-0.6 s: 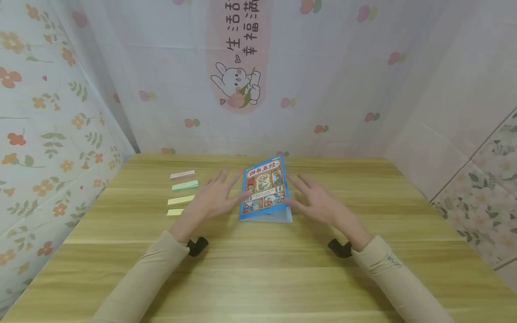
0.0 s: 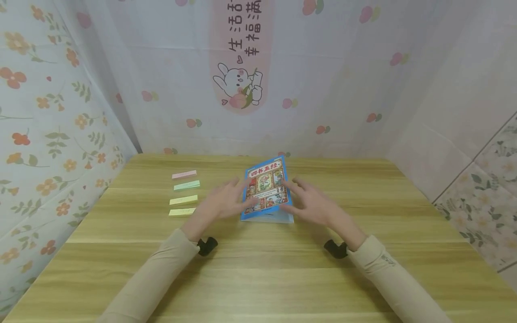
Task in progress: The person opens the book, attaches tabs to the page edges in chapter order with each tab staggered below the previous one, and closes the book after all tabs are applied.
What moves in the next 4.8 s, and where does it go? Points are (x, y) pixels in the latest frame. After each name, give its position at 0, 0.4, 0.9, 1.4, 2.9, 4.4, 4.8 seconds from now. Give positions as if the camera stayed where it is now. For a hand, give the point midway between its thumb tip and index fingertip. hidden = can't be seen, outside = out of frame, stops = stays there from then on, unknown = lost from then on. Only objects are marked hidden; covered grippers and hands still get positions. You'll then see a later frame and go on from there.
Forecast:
left hand: (258, 189) (262, 196) (263, 206) (263, 207) (265, 205) (266, 160) (265, 157)
right hand: (284, 194) (283, 199) (281, 207) (281, 208) (287, 186) (272, 173) (267, 176)

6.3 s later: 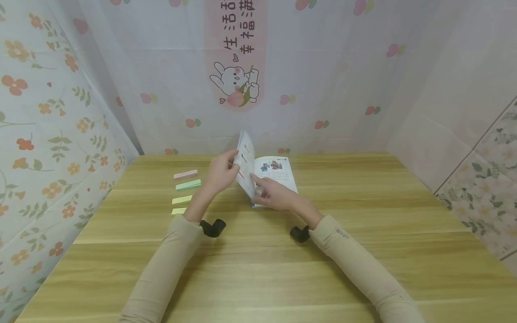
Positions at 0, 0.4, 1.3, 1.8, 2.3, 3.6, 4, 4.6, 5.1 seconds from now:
left hand: (240, 158) (236, 158) (224, 174) (232, 181) (242, 187) unknown
right hand: (253, 187) (252, 190) (254, 195) (263, 195) (269, 196) (266, 173) (266, 170) (265, 172) (264, 176)

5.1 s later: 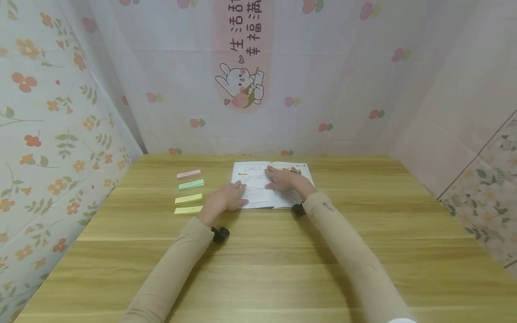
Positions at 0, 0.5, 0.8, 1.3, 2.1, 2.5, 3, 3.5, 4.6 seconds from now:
right hand: (267, 177) (268, 183) (269, 187) (271, 192) stops

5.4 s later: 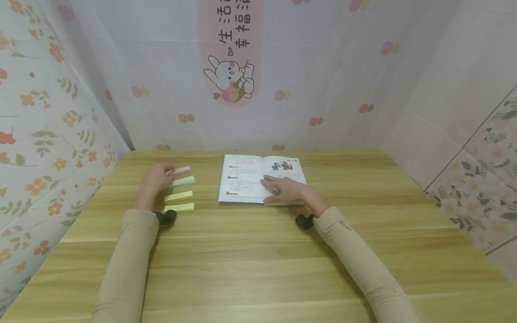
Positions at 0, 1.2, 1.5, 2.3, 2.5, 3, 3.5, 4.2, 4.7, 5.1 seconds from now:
pink sticky tab pad: (179, 170) (178, 171) (179, 165) (195, 145) (203, 142) (217, 139) (235, 143) (255, 156) (257, 160) (256, 161)
left hand: (176, 171) (173, 176) (174, 170) (191, 150) (197, 147) (211, 145) (229, 149) (248, 161) (251, 165) (251, 165)

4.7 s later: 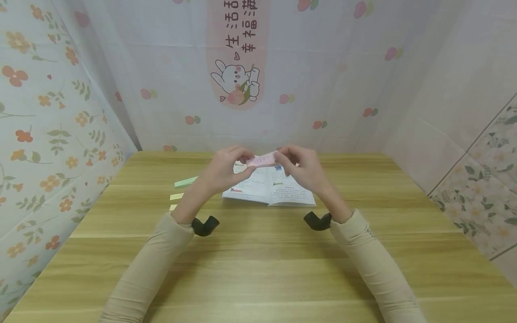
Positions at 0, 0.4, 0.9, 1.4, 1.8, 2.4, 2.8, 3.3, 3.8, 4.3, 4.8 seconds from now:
pink sticky tab pad: (262, 161) (261, 161) (258, 158) (261, 153) (269, 152) (288, 154) (300, 160) (313, 163) (322, 165) (326, 165) (325, 173)
single pink sticky tab: hidden (264, 159) (267, 151) (279, 142) (295, 134) (311, 128) (320, 124) (331, 121) (348, 120) (351, 119) (354, 120)
left hand: (256, 165) (256, 166) (252, 162) (254, 156) (263, 156) (282, 157) (295, 162) (308, 165) (318, 167) (322, 166) (322, 173)
right hand: (278, 158) (277, 159) (286, 153) (299, 145) (314, 138) (329, 131) (339, 128) (351, 126) (369, 125) (371, 125) (374, 124)

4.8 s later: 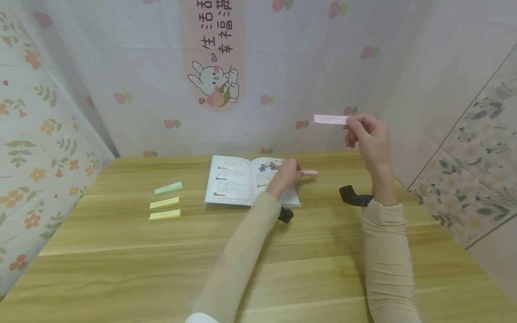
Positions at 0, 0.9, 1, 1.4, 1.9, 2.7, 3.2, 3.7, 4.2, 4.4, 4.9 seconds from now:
pink sticky tab pad: (308, 173) (314, 179) stops
single pink sticky tab: (331, 119) (333, 118) (333, 118) (332, 119) (327, 121) (318, 125) (310, 135) (304, 141) (297, 151) (295, 155) (292, 162)
left hand: (305, 172) (308, 180) (309, 180) (312, 179) (312, 172) (292, 163) (281, 160) (279, 160) (278, 164) (280, 165) (283, 169)
right hand: (350, 124) (352, 123) (353, 123) (352, 124) (347, 125) (334, 130) (325, 139) (318, 144) (311, 152) (308, 156) (306, 161)

